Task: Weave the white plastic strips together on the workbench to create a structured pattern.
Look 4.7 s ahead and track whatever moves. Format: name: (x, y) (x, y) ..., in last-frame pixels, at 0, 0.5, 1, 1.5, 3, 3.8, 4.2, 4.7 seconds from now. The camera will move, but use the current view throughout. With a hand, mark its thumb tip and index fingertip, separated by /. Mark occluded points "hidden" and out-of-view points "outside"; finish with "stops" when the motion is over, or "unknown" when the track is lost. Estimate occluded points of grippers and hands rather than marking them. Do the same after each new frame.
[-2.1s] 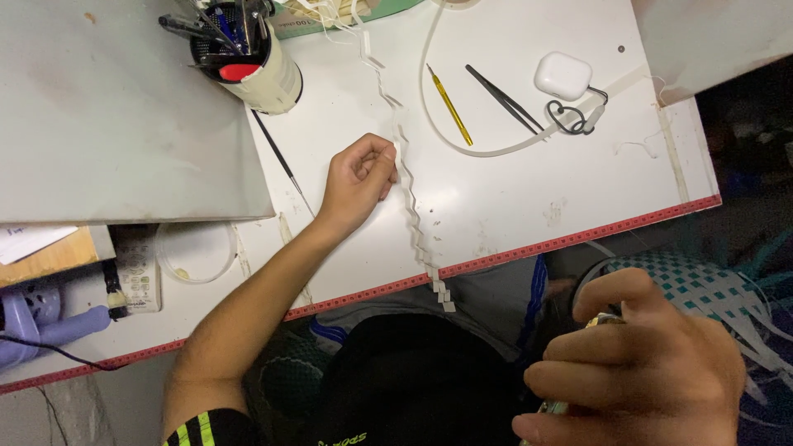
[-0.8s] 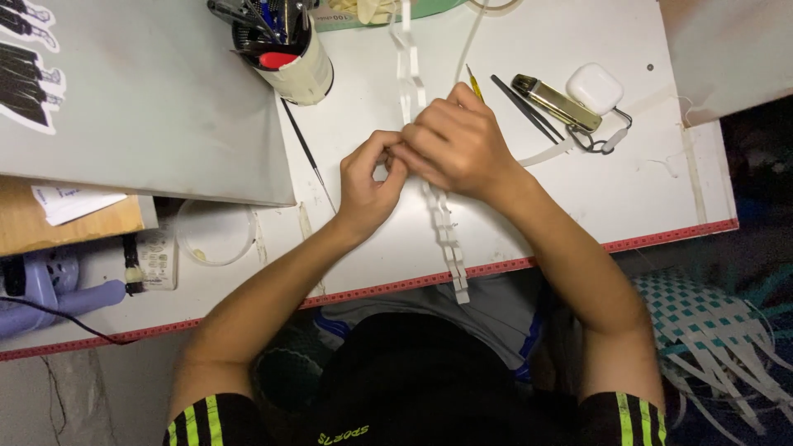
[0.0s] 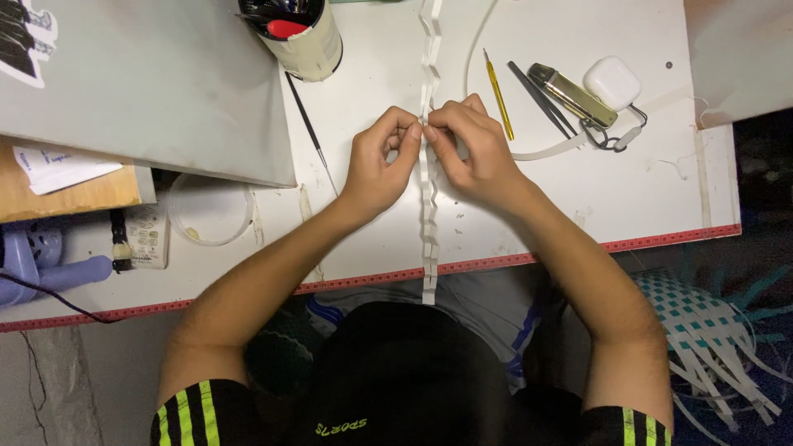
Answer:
left hand: (415, 126)/(423, 139) (414, 124)/(424, 137) (417, 127)/(425, 134) (419, 124)/(425, 127) stops

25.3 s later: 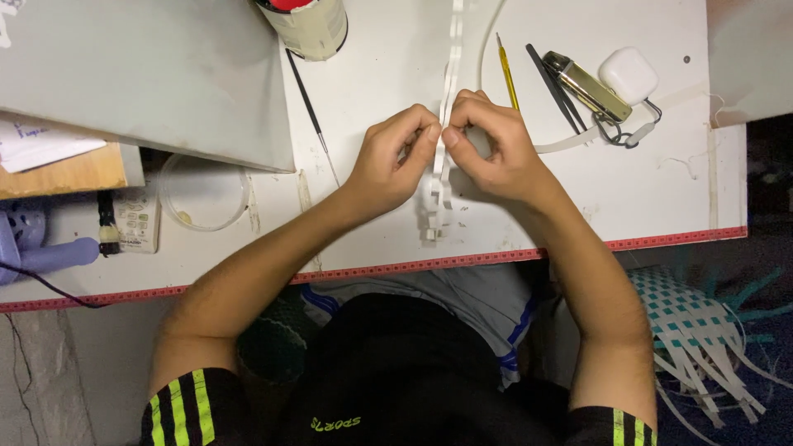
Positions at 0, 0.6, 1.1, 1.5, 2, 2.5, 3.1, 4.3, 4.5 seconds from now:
left hand: (434, 127)/(436, 146) (430, 129)/(435, 148) (440, 126)/(440, 139) (430, 117)/(429, 134) (427, 113)/(427, 126) (424, 111)/(433, 123) (429, 115)/(431, 133) (434, 123)/(438, 136) (434, 123)/(438, 136)
right hand: (441, 129)/(452, 147) (434, 134)/(453, 155) (449, 121)/(453, 115) (450, 115)/(451, 118) (449, 111)/(450, 107) (437, 119)/(437, 120) (439, 123)/(440, 131) (442, 129)/(442, 138) (441, 128)/(444, 139)

